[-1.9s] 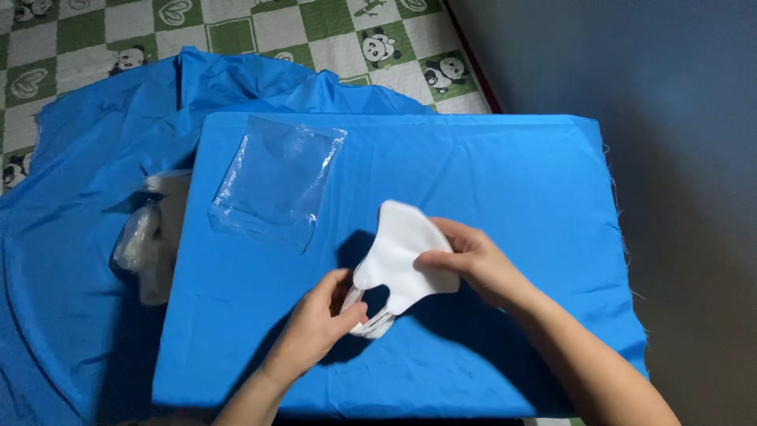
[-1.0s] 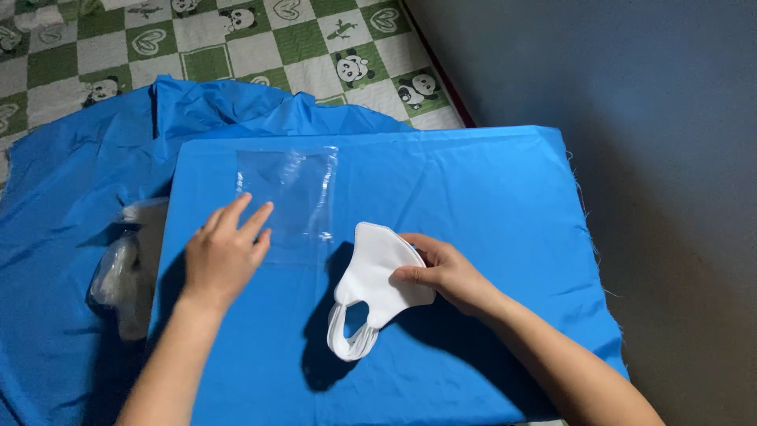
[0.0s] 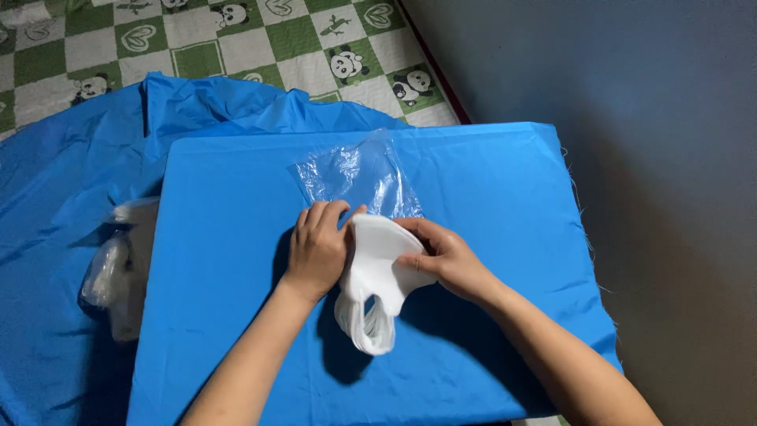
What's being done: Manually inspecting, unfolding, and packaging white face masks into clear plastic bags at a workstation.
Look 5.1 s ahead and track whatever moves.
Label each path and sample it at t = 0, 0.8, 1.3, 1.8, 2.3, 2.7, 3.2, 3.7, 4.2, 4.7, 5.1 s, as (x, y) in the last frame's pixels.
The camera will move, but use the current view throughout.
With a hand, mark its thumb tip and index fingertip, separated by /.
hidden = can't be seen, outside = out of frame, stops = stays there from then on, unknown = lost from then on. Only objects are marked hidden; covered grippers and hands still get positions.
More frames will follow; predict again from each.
stack of white face masks: (381, 270) (376, 263) (373, 254) (375, 251) (376, 248) (374, 247) (371, 240) (371, 228) (365, 184) (352, 161) (354, 164)
clear plastic bag: (358, 187) (360, 178) (368, 180) (371, 183) (361, 184) (356, 188) (356, 191) (355, 184) (353, 173) stops
left hand: (355, 214)/(351, 210) (353, 206)/(359, 188) (353, 222)/(342, 191) (363, 228)/(323, 194) (372, 248)/(350, 211) (371, 235)/(364, 214) (363, 226)/(355, 217) (343, 222)/(340, 213) (349, 236)/(312, 182) (359, 238)/(354, 171) (350, 240)/(338, 189)
right hand: (398, 261)/(391, 223) (392, 254)/(377, 229) (392, 247)/(387, 219) (396, 245)/(396, 210) (394, 245)/(394, 218) (416, 279)/(380, 220) (407, 237)/(373, 213) (408, 221)/(365, 204) (386, 203)/(339, 180) (357, 183)/(322, 153) (382, 216)/(352, 181)

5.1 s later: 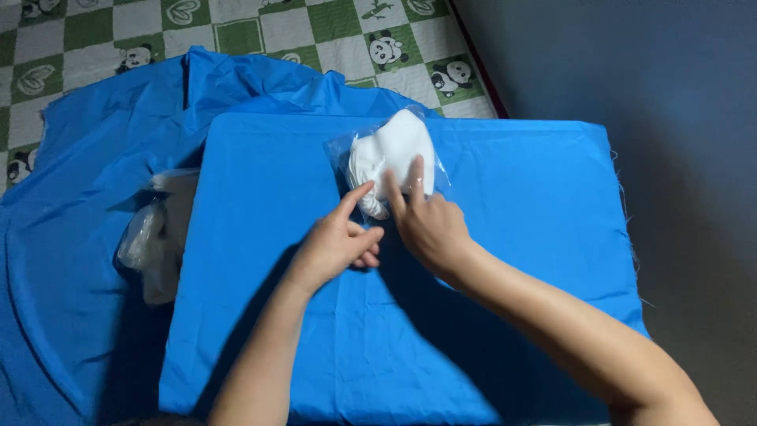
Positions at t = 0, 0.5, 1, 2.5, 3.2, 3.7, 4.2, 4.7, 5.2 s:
stack of white face masks: (392, 156) (393, 162) (397, 161) (399, 167) (406, 171) (411, 168) (409, 179) (405, 183) (405, 185)
clear plastic bag: (388, 164) (389, 174) (392, 171) (391, 181) (401, 184) (407, 183) (404, 195) (403, 198) (403, 190)
left hand: (382, 233)/(374, 180) (377, 219)/(364, 195) (391, 218)/(379, 176) (375, 219)/(368, 176) (372, 207)/(373, 171) (375, 198)/(381, 163) (383, 234)/(392, 201) (378, 235)/(386, 231) (403, 270)/(387, 237)
right hand: (414, 212)/(387, 174) (418, 235)/(404, 192) (419, 235)/(410, 193) (436, 214)/(419, 182) (403, 278)/(398, 235) (404, 283)/(400, 237) (436, 269)/(422, 231) (456, 257)/(434, 236) (450, 228)/(445, 226)

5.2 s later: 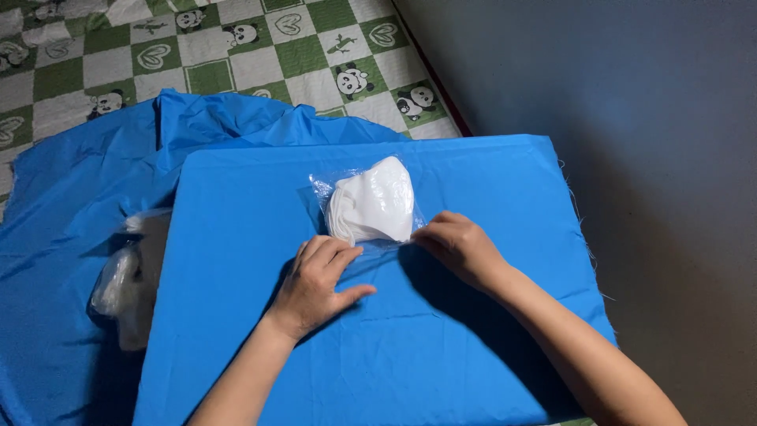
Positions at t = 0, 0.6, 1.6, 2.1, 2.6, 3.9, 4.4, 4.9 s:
stack of white face masks: (373, 204) (372, 202) (37, 305) (133, 310) stops
clear plastic bag: (370, 208) (368, 206) (43, 304) (129, 307) stops
clear plastic bag: hidden hidden hidden hidden hidden (363, 244) (396, 210) (264, 240)
stack of white face masks: hidden hidden hidden hidden hidden (359, 240) (394, 236) (474, 206)
left hand: (378, 285)/(360, 254) (349, 235)/(319, 208) (58, 334)/(52, 340) (119, 407)/(111, 398) outside (344, 217)/(343, 199) (342, 171)/(359, 159) (237, 177)/(241, 175)
right hand: (421, 241)/(416, 239) (403, 220)/(412, 213) (373, 250)/(374, 257) (388, 253)/(385, 257) (401, 254)/(398, 257) (413, 253)/(401, 212) (409, 262)/(413, 220) (498, 202)/(496, 174)

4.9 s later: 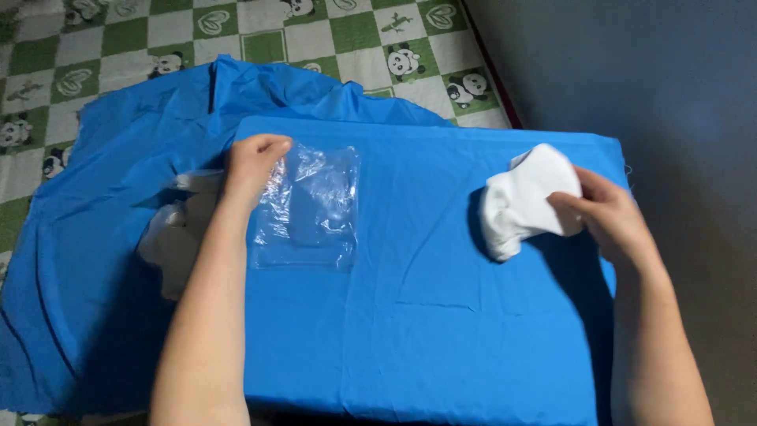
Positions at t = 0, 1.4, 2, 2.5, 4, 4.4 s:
clear plastic bag: (305, 207) (293, 188) stops
stack of white face masks: (529, 199) (598, 179) stops
white face mask: hidden (545, 168) (447, 203) (442, 207) (450, 208) (450, 208)
left hand: (287, 142)/(291, 140) (417, 216)/(413, 186) (393, 214)/(401, 193) (384, 219)/(397, 207) (398, 221)/(401, 201) (398, 219)/(401, 200)
right hand: (552, 198)/(553, 169) (583, 178)/(583, 175) (485, 207)/(480, 181) (484, 218)/(469, 202) (580, 196)/(616, 169) (580, 198)/(614, 169)

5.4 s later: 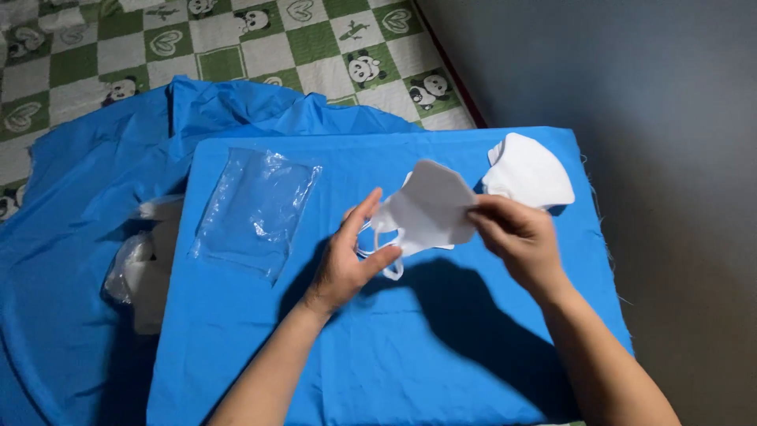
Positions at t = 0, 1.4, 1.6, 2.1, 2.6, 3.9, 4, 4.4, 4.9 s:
white face mask: hidden hidden hidden (530, 168) (529, 168) (417, 213) stops
left hand: (397, 251)/(378, 192) (359, 232)/(365, 221) (367, 230)/(366, 215) (366, 226)/(364, 212) (366, 226)/(362, 208) (366, 230)/(366, 211) (366, 232)/(366, 212) (362, 231)/(367, 218) (370, 224)/(364, 207)
right hand: (477, 219)/(469, 204) (453, 224)/(443, 206) (500, 196)/(494, 173) (534, 189)/(567, 165) (561, 174)/(566, 171) (451, 219)/(444, 195) (452, 220)/(442, 196) (454, 224)/(439, 208) (530, 186)/(548, 158)

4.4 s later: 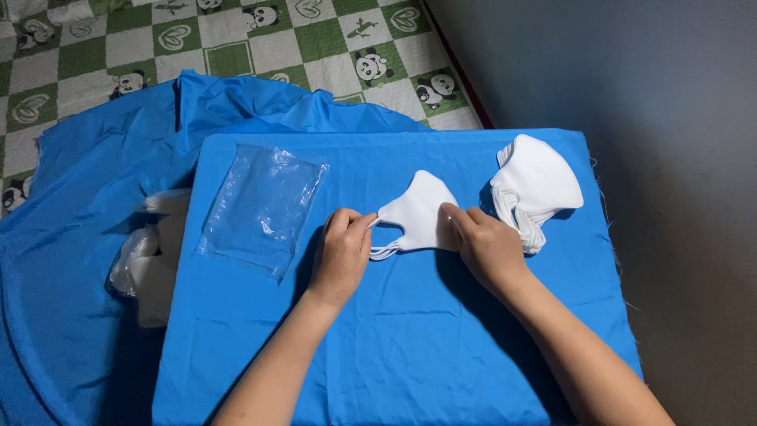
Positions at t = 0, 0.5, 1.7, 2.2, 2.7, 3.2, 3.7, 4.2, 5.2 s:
white face mask: hidden hidden (536, 165) (518, 169) (431, 200) (425, 211) stops
left hand: (368, 229)/(373, 217) (376, 222)/(370, 205) (374, 222)/(369, 207) (377, 225)/(370, 197) (372, 227)/(371, 200) (369, 228)/(374, 210) (367, 233)/(370, 219) (381, 232)/(372, 212) (375, 225)/(371, 209)
right hand: (460, 224)/(446, 208) (539, 187)/(558, 160) (550, 191)/(574, 169) (558, 186)/(553, 176) (470, 216)/(472, 179) (461, 223)/(457, 187) (459, 226)/(444, 205) (490, 207)/(481, 184) (552, 190)/(573, 174)

